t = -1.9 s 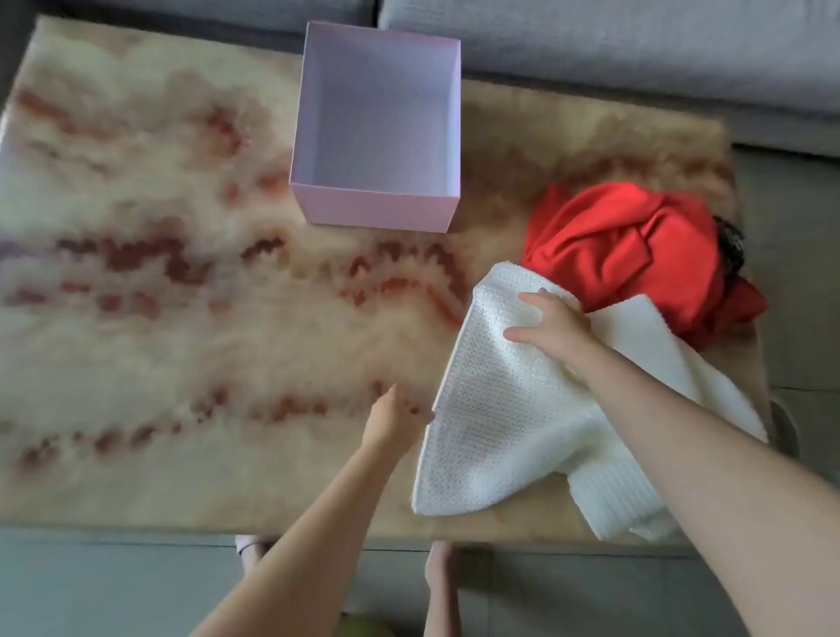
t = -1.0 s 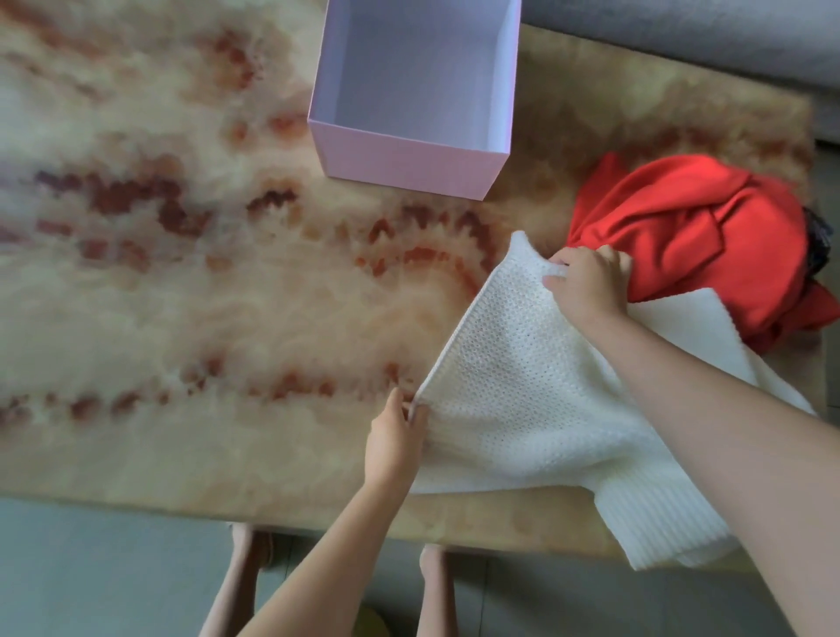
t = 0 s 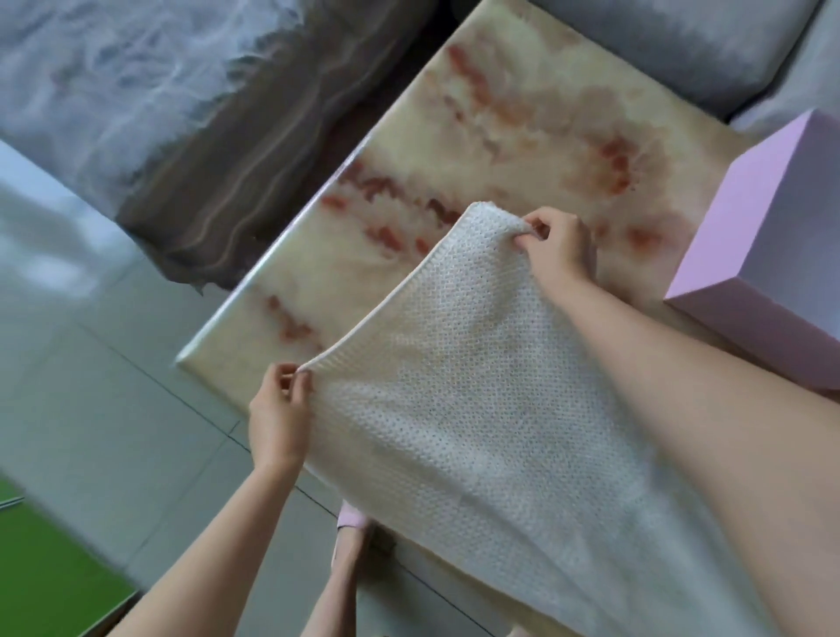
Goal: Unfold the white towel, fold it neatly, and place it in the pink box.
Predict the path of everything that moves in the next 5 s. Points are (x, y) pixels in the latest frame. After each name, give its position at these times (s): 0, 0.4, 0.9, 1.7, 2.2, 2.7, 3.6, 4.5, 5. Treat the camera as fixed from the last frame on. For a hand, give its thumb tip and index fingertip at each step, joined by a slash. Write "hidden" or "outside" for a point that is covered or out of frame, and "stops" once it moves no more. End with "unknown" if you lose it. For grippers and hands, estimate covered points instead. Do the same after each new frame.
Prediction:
white knitted towel: (525, 447) (417, 363) (416, 379) (398, 369) (406, 362) (402, 353) (424, 389) (417, 365) (430, 354)
left hand: (302, 369)/(303, 373) (206, 290)/(212, 294) (222, 291)/(220, 299) (236, 260)/(238, 263) (242, 312)/(223, 309) (198, 314)/(197, 321) (329, 371)/(285, 322) (337, 335)/(302, 285) (397, 285)/(373, 228)
right hand: (518, 236)/(516, 230) (409, 142)/(407, 145) (392, 202)/(408, 167) (335, 159)/(330, 159) (387, 188)/(395, 167) (397, 152)/(401, 152) (355, 300)/(378, 235) (355, 245)/(368, 191) (425, 224)/(458, 223)

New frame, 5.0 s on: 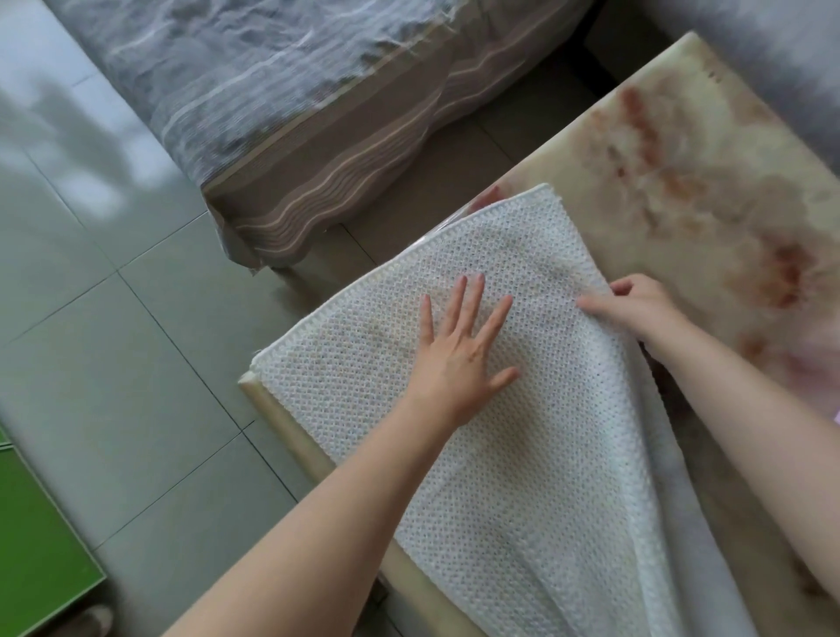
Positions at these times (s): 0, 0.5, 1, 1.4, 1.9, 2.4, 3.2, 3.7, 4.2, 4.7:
white knitted towel: (538, 453) (547, 446) (552, 462) (545, 438) (601, 576) (671, 561) (696, 582) (724, 603) (709, 602) (698, 615)
left hand: (520, 362)/(509, 287) (513, 351)/(489, 277) (521, 418)/(511, 343) (548, 573)/(571, 493) (649, 491)/(672, 469) (738, 451)/(789, 418) (774, 471)/(799, 450) outside outside outside
right hand: (564, 295)/(596, 300) (564, 245)/(580, 243) (559, 327)/(574, 289) (634, 449)/(617, 418) (707, 567)/(735, 559) outside outside outside outside outside

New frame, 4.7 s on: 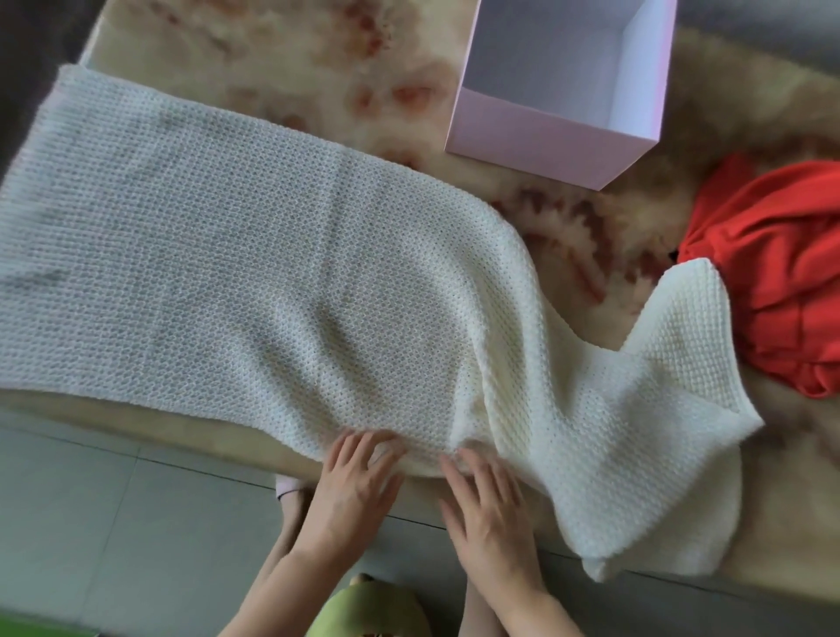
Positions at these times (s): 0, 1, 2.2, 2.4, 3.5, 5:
white knitted towel: (400, 315) (540, 377) (598, 347) (613, 352) (639, 346) (715, 355)
left hand: (402, 469)/(407, 447) (622, 271)/(617, 253) (738, 348)/(729, 330) (738, 324)/(731, 305) (817, 365)/(788, 337) outside
right hand: (444, 496)/(442, 463) (739, 309)/(754, 312) (776, 424)/(765, 437) outside (828, 410)/outside (830, 526)/outside

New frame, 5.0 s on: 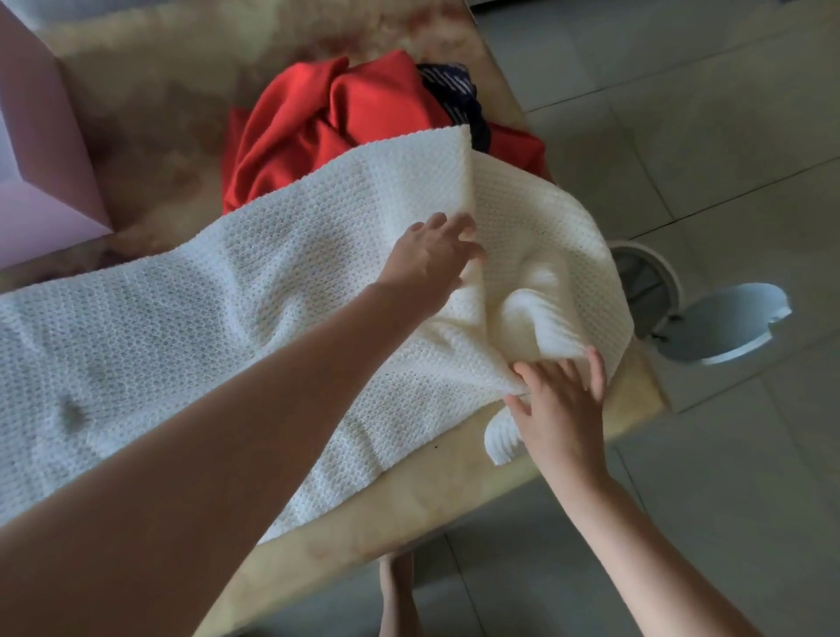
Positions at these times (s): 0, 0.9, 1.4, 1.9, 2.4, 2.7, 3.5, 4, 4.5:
white knitted towel: (289, 328) (323, 358) (317, 367) (285, 360) (265, 386) (254, 406) (166, 414) (118, 427) (51, 465)
left hand: (465, 268)/(488, 239) (448, 461)/(448, 433) (443, 480)/(438, 485) (351, 433)/(322, 378) (266, 367)/(225, 318) (263, 369)/(226, 315) (143, 380)/(73, 350) (128, 431)/(72, 394) (4, 558)/outside
right hand: (512, 400)/(516, 378) (491, 427)/(511, 421) (525, 446)/(533, 441) (399, 421)/(408, 371) (316, 323)/(298, 271) (277, 214)/(279, 207) (194, 270)/(167, 213) (168, 435)/(177, 331) (106, 578)/(80, 459)

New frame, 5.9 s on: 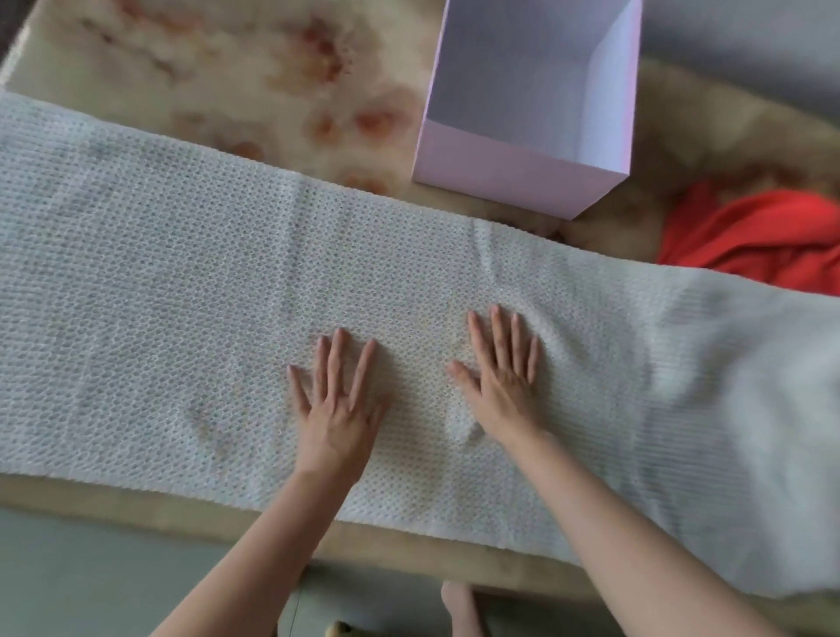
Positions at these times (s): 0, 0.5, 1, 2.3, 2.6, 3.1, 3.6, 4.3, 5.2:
white knitted towel: (427, 368) (533, 387) (679, 402) (679, 412) (592, 397) (546, 395) (503, 384) (429, 376) (228, 347)
left hand: (384, 394)/(365, 338) (505, 448)/(506, 393) (771, 460)/(785, 434) outside (725, 424)/(695, 410) (721, 487)/(659, 396) (602, 416)/(600, 392) (421, 404)/(420, 406) outside
right hand: (452, 360)/(476, 312) (549, 459)/(574, 407) outside outside outside (812, 449)/(764, 369) (729, 381)/(726, 379) (559, 241)/(556, 237) (11, 66)/(33, 76)

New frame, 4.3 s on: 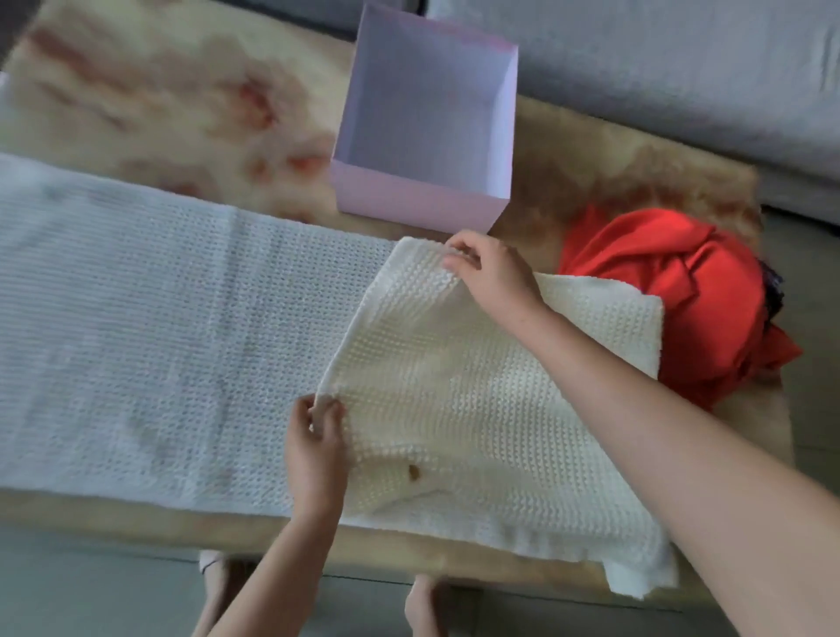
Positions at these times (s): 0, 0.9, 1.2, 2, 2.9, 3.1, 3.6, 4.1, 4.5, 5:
white knitted towel: (354, 381) (172, 365) (152, 362) (174, 343) (122, 358) (122, 352) (135, 345) (175, 327) (185, 324) (160, 339)
left hand: (333, 400)/(332, 402) outside outside outside outside outside outside outside outside outside
right hand: (443, 256)/(443, 253) outside outside outside outside outside outside outside outside outside/(6, 190)

